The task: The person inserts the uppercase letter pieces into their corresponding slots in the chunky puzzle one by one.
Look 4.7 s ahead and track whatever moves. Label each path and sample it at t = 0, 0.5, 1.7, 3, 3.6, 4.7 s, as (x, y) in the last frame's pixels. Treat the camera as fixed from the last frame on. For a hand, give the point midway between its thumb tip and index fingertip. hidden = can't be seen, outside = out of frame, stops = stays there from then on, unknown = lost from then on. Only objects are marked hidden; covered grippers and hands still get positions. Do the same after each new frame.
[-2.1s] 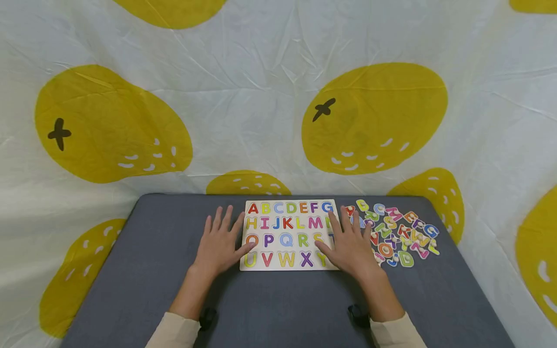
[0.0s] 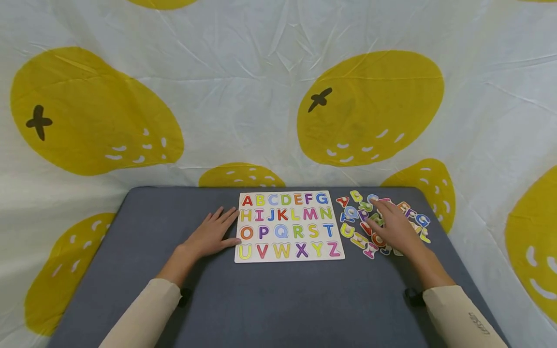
red letter A puzzle piece: (342, 201) (342, 201) (338, 200) (268, 202) (246, 201) (245, 200)
right hand: (374, 211) (357, 204) (346, 200) (272, 203) (252, 199) (250, 199)

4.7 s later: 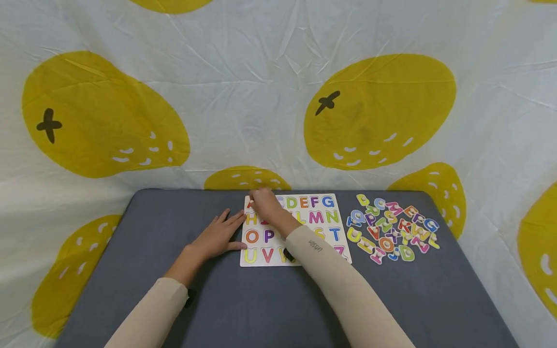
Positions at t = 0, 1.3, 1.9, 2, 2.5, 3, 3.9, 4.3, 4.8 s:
yellow letter B puzzle piece: (363, 199) hidden (362, 200) (361, 200) (354, 198) (323, 200) (270, 203) (266, 202) (265, 202)
right hand: (256, 202) (359, 196) (370, 199) (370, 200) (361, 198) (328, 201) (276, 203) stops

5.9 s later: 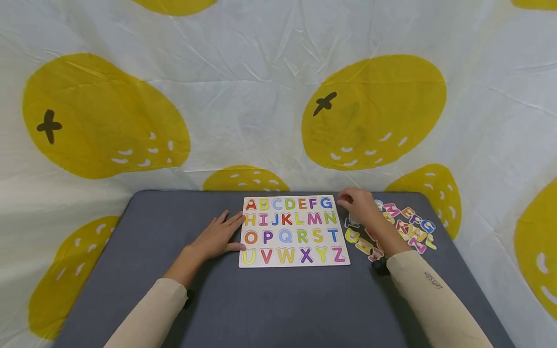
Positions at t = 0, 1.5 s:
right hand: (345, 201) (382, 202)

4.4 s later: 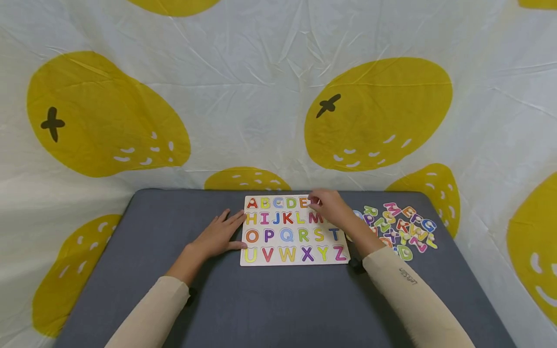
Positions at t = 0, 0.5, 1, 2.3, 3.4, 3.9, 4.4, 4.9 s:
green letter D puzzle piece: (406, 253) (406, 253) (406, 253) (395, 240) (308, 207) (292, 201) stops
right hand: (314, 204) (355, 214) (392, 233) (402, 243) (315, 208) (297, 202) (295, 202) (318, 207)

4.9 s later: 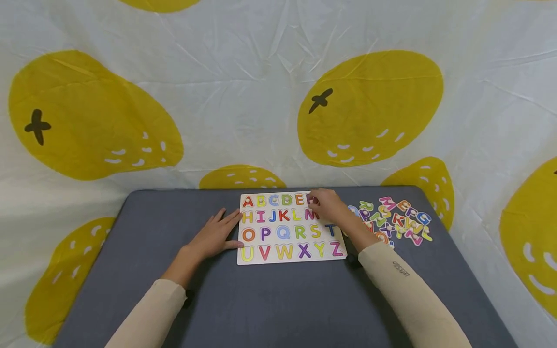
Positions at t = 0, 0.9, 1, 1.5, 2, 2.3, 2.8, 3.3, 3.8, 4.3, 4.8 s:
orange letter E puzzle piece: (404, 206) (403, 206) (403, 206) (401, 206) (395, 200) (375, 196) (330, 195) (303, 198) stops
right hand: (313, 204) (409, 202) (413, 203) (409, 206) (401, 199) (380, 197) (334, 195) (307, 197) (303, 200) (306, 198) (339, 195)

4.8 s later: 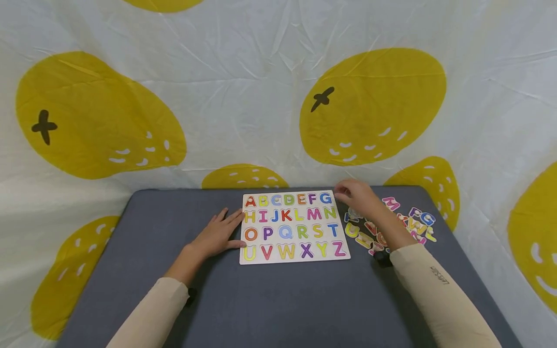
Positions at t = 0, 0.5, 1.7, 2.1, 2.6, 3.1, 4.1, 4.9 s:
purple letter F puzzle piece: (415, 213) hidden (414, 212) (393, 203) (355, 199) (319, 198) (313, 199) (313, 199)
right hand: (342, 194) (393, 203) (421, 212) (400, 205) (362, 200) (325, 197) (336, 196) (420, 204)

